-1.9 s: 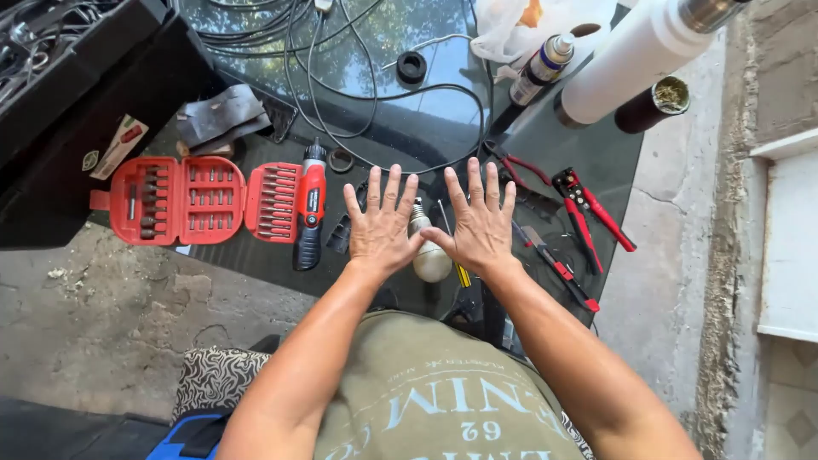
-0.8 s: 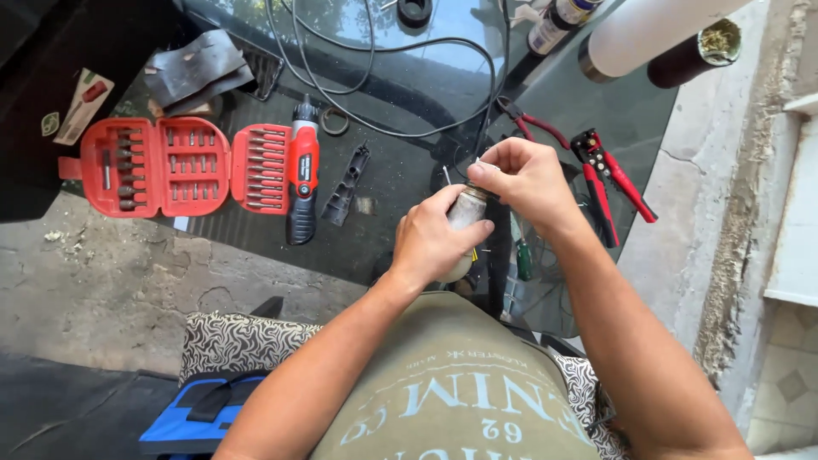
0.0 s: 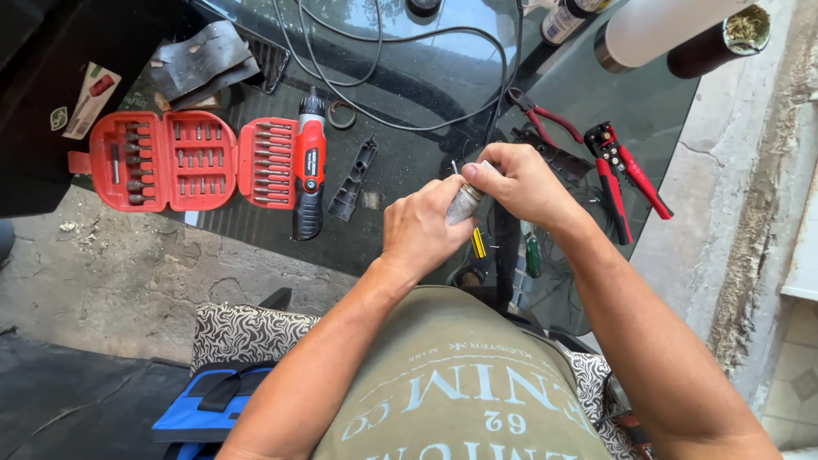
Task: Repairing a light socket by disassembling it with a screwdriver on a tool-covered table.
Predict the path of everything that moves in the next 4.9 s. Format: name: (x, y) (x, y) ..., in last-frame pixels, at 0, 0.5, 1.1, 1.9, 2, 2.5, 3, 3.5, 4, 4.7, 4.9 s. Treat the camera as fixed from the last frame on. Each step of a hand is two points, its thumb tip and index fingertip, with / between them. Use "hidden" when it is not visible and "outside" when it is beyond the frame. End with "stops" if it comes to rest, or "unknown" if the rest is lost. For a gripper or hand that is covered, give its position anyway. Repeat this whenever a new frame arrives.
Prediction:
white LED light bulb: (455, 216) (441, 231) (442, 231) (443, 233) (443, 233) (443, 234) (426, 217) (430, 211) stops
metal light socket: (476, 185) (468, 174) (470, 179) (473, 176) (473, 175) (488, 162) (502, 187) (512, 189) (507, 191) stops
left hand: (473, 222)/(462, 183) (469, 222)/(468, 195) (475, 224)/(467, 195) (473, 227)/(465, 198) (474, 225)/(465, 198) (472, 228)/(464, 205) (446, 206)/(423, 187) (445, 198)/(420, 174) (446, 203)/(419, 174) (448, 202)/(422, 167) (446, 203)/(427, 166)
right hand: (465, 167)/(474, 175) (470, 182)/(455, 146) (466, 172)/(459, 148) (470, 182)/(465, 131) (467, 182)/(467, 127) (486, 172)/(486, 132) (513, 192)/(511, 163) (521, 191)/(504, 175) (517, 194)/(508, 174) stops

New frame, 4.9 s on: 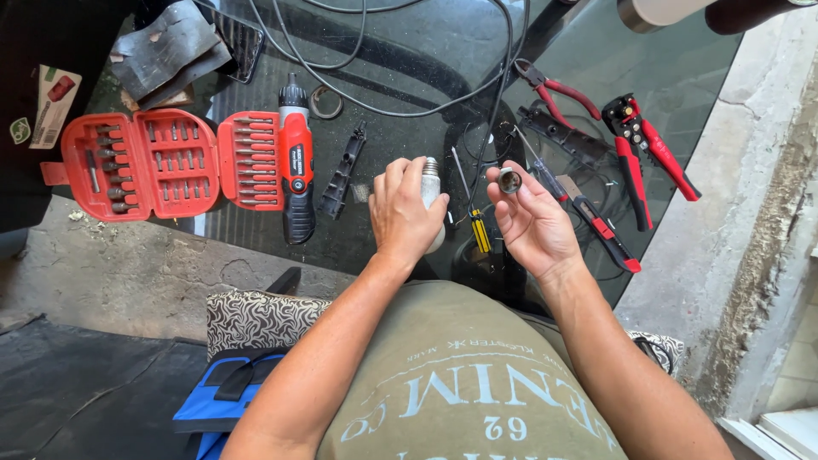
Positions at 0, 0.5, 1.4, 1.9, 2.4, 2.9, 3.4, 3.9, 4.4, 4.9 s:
metal light socket: (509, 181) (509, 190) (533, 256) (534, 256) (530, 257) (531, 257) (525, 233) (398, 231) (143, 215) (56, 200)
dark folded sandpaper: (170, 52) (170, 52) (170, 52) (170, 52) (170, 52) (170, 52) (170, 52) (170, 52) (152, 56) (144, 30)
left hand: (444, 200)/(422, 159) (473, 205)/(464, 166) (528, 265)/(532, 239) (529, 265)/(532, 241) (524, 267)/(529, 243) (524, 264)/(527, 243) (531, 245)/(533, 220) (420, 240)/(394, 223) (170, 219)/(137, 196) (76, 207)/(52, 182)
right hand: (519, 187)/(509, 162) (524, 198)/(514, 178) (542, 267)/(545, 251) (540, 265)/(539, 252) (537, 267)/(538, 251) (536, 267)/(537, 255) (536, 247)/(527, 226) (447, 207)/(450, 196) (196, 57)/(156, 24) outside

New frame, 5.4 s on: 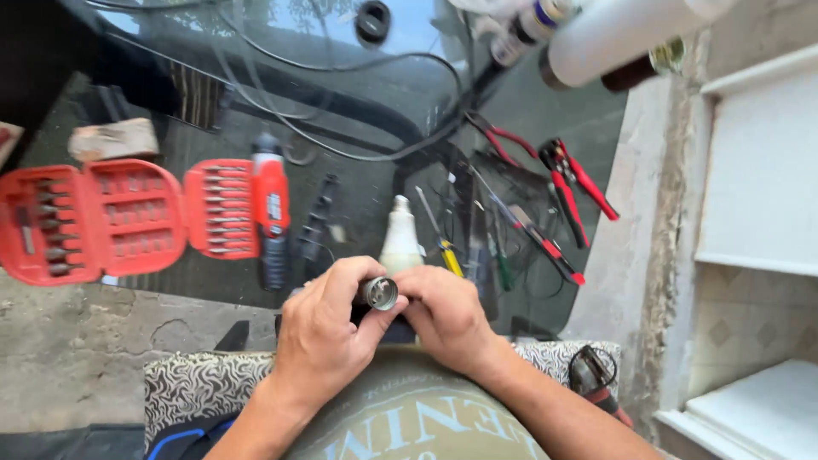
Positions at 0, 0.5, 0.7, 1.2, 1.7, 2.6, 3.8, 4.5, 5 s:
metal light socket: (380, 293) (472, 290) (470, 279) (460, 254) (441, 230) (505, 260) (497, 288) (496, 302) (495, 293)
dark folded sandpaper: (399, 327) (505, 319) (512, 309) (497, 284) (475, 261) (553, 272) (542, 284) (540, 286) (522, 261)
left hand: (397, 300)/(377, 278) (494, 292)/(471, 278) (497, 279)/(465, 267) (477, 258)/(463, 240) (465, 244)/(453, 218) (511, 272)/(508, 243) (498, 301)/(501, 275) (494, 317)/(497, 293) (495, 306)/(496, 281)
right hand: (400, 298)/(390, 292) (529, 330)/(516, 275) (528, 293)/(518, 265) (495, 263)/(497, 256) (478, 250)/(466, 239) (546, 264)/(548, 241) (526, 271)/(530, 259) (525, 275)/(529, 262) (513, 267)/(520, 243)

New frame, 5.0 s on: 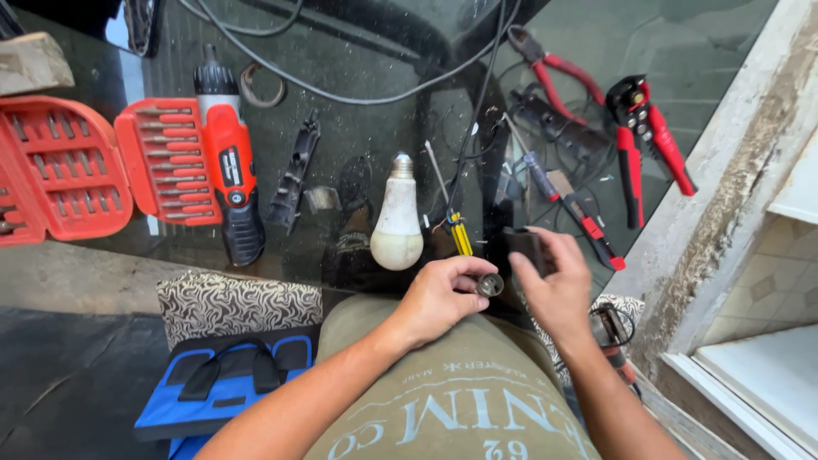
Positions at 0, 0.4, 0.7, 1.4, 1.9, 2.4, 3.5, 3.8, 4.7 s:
metal light socket: (489, 285) (480, 261) (485, 259) (465, 242) (460, 243) (460, 243) (464, 235) (466, 233) (468, 230)
dark folded sandpaper: (525, 259) (491, 212) stops
clear-handled screwdriver with red cap: (533, 164) (533, 164) (529, 163) (541, 297) (522, 306) (517, 297) (525, 288) (533, 286) (541, 278)
left hand: (486, 302)/(493, 269) (480, 276)/(483, 239) (486, 278)/(485, 238) (488, 264)/(473, 224) (487, 264)/(463, 228) (487, 263)/(459, 228) (455, 236)/(461, 213) (454, 232)/(470, 221) (457, 233)/(464, 219)
right hand: (516, 255)/(530, 227) (549, 201)/(552, 185) (535, 185)/(546, 172) (565, 318)/(566, 297) (537, 324)/(538, 306) (535, 316)/(537, 298) (546, 308)/(546, 290) (551, 306)/(563, 289) (566, 289)/(574, 274)

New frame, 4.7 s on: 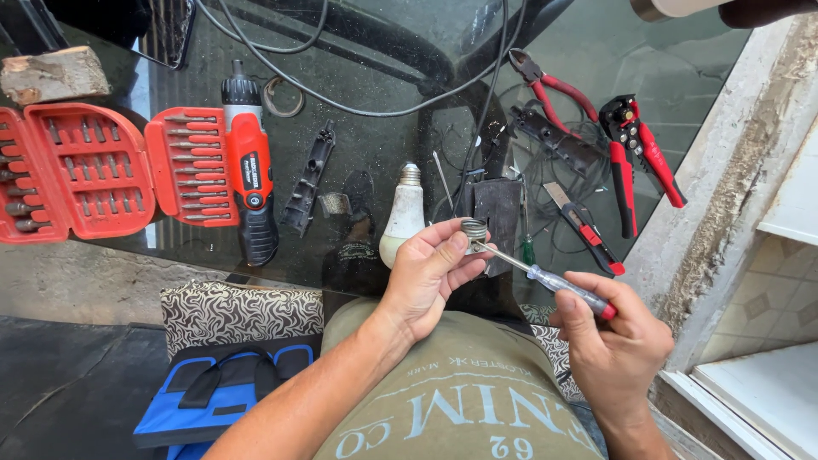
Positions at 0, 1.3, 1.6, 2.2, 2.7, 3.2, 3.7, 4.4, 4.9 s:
clear-handled screwdriver with red cap: (544, 277) (547, 268) (551, 281) (554, 288) (551, 289) (553, 290) (552, 286) (564, 283) (559, 291)
right hand: (568, 288)/(575, 275) (569, 284)/(576, 268) (574, 300)/(583, 285) (578, 308)/(591, 292) (573, 308)/(585, 294) (576, 309)/(587, 295) (576, 306)/(586, 293) (589, 303)/(608, 287) (582, 311)/(598, 294)

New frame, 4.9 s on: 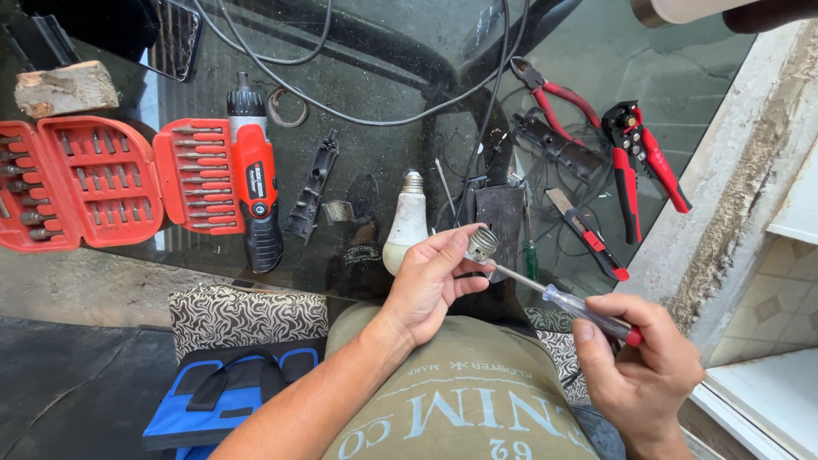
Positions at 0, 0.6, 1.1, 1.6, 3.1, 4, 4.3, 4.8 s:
metal light socket: (481, 245) (482, 245) (481, 242) (482, 243) (480, 291) (477, 310) stops
clear-handled screwdriver with red cap: (561, 299) (553, 297) (554, 295) (553, 296) (505, 310) (526, 324) stops
left hand: (464, 239)/(481, 227) (465, 237)/(483, 227) (464, 236)/(479, 227) (465, 236)/(480, 226) (470, 258)/(483, 275) (468, 287)/(485, 296) (471, 298)/(483, 304) (482, 333)/(487, 299)
right hand: (585, 320)/(601, 303) (576, 320)/(591, 302) (577, 318)/(593, 301) (576, 319)/(590, 302) (504, 315)/(512, 305) (499, 322)/(503, 309) (500, 324)/(505, 315) (498, 322)/(508, 319)

